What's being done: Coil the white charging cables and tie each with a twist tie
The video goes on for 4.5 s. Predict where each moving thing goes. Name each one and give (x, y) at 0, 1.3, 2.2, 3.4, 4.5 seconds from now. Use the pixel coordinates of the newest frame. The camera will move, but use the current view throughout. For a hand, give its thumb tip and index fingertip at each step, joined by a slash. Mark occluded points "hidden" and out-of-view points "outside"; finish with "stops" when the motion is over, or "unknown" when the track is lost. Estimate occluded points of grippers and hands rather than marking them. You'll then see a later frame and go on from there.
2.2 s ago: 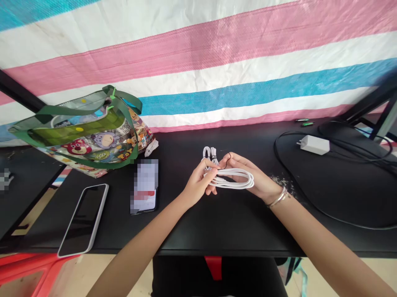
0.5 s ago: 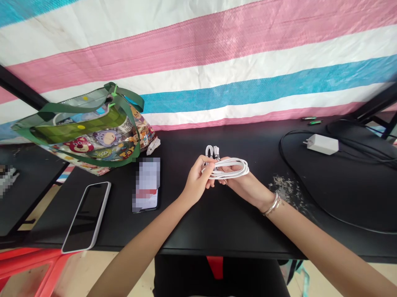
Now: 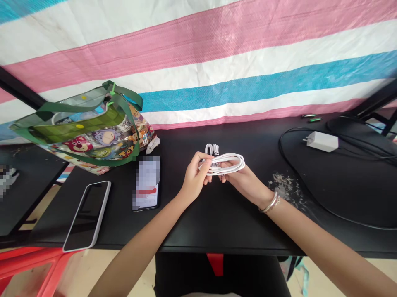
left hand: (215, 157)/(210, 164) (209, 154)/(210, 157) (208, 162)/(213, 163) (212, 163)/(217, 164) (218, 160)/(208, 168)
right hand: (219, 166)/(216, 166) (215, 172)/(213, 160) (217, 169)/(216, 172) (218, 167)/(220, 177) (214, 171)/(212, 179)

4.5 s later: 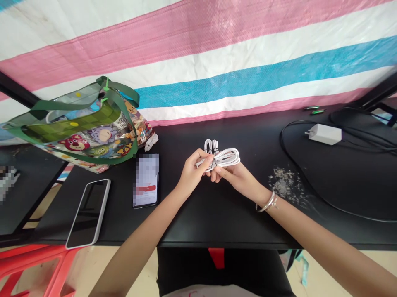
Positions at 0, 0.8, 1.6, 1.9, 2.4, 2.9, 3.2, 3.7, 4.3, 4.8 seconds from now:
coiled white charging cable: (218, 160) (219, 161) (219, 159) (224, 165) (227, 168) (231, 162) (234, 159) stops
black twist tie: (215, 161) (215, 162) (217, 161) (224, 166) (228, 169) (233, 162) (236, 159) stops
left hand: (217, 155)/(207, 164) (217, 155)/(208, 165) (216, 158)/(214, 160) (222, 165)/(222, 166) (230, 177)/(227, 166) (226, 169)/(227, 162) (224, 161)/(223, 158) (225, 158)/(223, 164) (226, 163)/(220, 166) (225, 159)/(223, 168)
right hand: (212, 167)/(211, 175) (213, 166)/(212, 164) (229, 152)/(224, 153) (236, 146)/(229, 156) (239, 144)/(237, 160) (244, 138)/(240, 154) (247, 135)/(243, 151) (252, 134)/(246, 151) stops

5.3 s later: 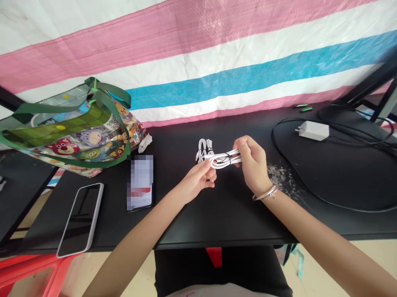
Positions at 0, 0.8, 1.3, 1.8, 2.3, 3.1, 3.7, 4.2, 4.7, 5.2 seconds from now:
coiled white charging cable: (227, 158) (224, 159) (223, 159) (218, 157) (212, 157) (209, 158) stops
black twist tie: (228, 158) (226, 159) (224, 159) (218, 157) (213, 157) (210, 156) (209, 158) stops
left hand: (214, 159)/(213, 169) (212, 156)/(211, 168) (212, 157)/(212, 158) (211, 156)/(212, 156) (210, 155)/(208, 156) (210, 156)/(212, 155) (209, 156)/(214, 155) (209, 155)/(213, 156) (208, 156)/(211, 158) (206, 157)/(211, 158)
right hand: (238, 136)/(234, 153) (235, 139)/(232, 153) (234, 139)/(232, 153) (224, 145)/(221, 146) (211, 160)/(208, 153) (212, 159)/(209, 160) (212, 161)/(209, 161) (211, 162)/(209, 162) (210, 162)/(208, 163) (210, 162)/(209, 159)

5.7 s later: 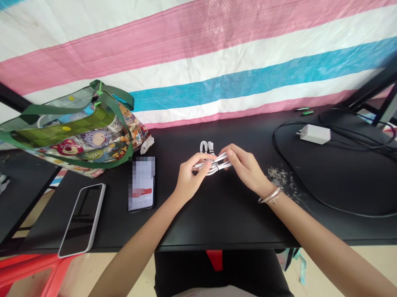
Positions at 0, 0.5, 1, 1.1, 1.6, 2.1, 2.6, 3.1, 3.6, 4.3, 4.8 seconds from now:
coiled white charging cable: (215, 163) (220, 161) (195, 150) (189, 148) (191, 153) (191, 154) (187, 155) stops
black twist tie: (216, 164) (220, 161) hidden hidden hidden hidden (188, 157) stops
left hand: (211, 162)/(217, 161) (210, 164)/(215, 161) (184, 154)/(191, 152) (180, 152)/(188, 151) (188, 160)/(191, 157) (190, 159)/(192, 162) (210, 169)/(209, 171) (211, 172)/(211, 173) (209, 173)/(210, 174) (208, 174)/(210, 175) (213, 181)/(210, 182)
right hand: (225, 148)/(220, 159) (235, 141)/(227, 151) (226, 147)/(223, 151) (226, 150)/(221, 153) (228, 155)/(223, 157) (228, 156)/(223, 160) (216, 167)/(214, 173) (218, 170)/(216, 174) (217, 170)/(215, 176) (217, 172)/(215, 178) (224, 178)/(223, 183)

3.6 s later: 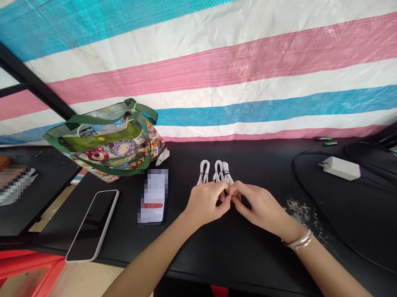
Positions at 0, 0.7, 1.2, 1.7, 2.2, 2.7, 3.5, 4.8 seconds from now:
left hand: (224, 196)/(225, 197) (224, 196)/(225, 198) (228, 204)/(225, 205) (228, 206)/(224, 205) (228, 204)/(224, 203) (228, 204)/(224, 202) (227, 204)/(225, 205) (207, 181)/(214, 170)
right hand: (235, 195)/(233, 201) (234, 197)/(232, 203) (241, 204)/(240, 209) (238, 203)/(237, 210) (238, 203)/(237, 209) (239, 202)/(238, 208) (243, 203)/(240, 210) (231, 182)/(226, 182)

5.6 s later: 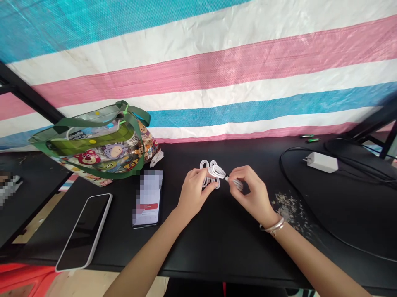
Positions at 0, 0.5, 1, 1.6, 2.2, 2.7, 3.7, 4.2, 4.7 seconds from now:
coiled white charging cable: (225, 176) (217, 182) (218, 184) (217, 184) (219, 185) (220, 187) (215, 182) (211, 180) (214, 179)
black twist tie: (226, 176) (220, 183) (221, 184) (220, 185) (222, 186) (223, 187) (232, 177) hidden hidden
left hand: (213, 180)/(214, 178) (213, 180)/(215, 183) (213, 180)/(216, 183) (215, 181)/(217, 184) (215, 181)/(218, 185) (215, 183)/(216, 188) (208, 180)/(217, 183) (205, 176)/(212, 179) (209, 175)/(213, 179)
right hand: (232, 179)/(229, 184) (222, 183)/(222, 183) (226, 180)/(221, 185) (223, 184)/(222, 185) (224, 187)/(222, 187) (226, 185)/(227, 187) (230, 175)/(234, 179) (240, 174)/(236, 175) (221, 182)/(218, 182)

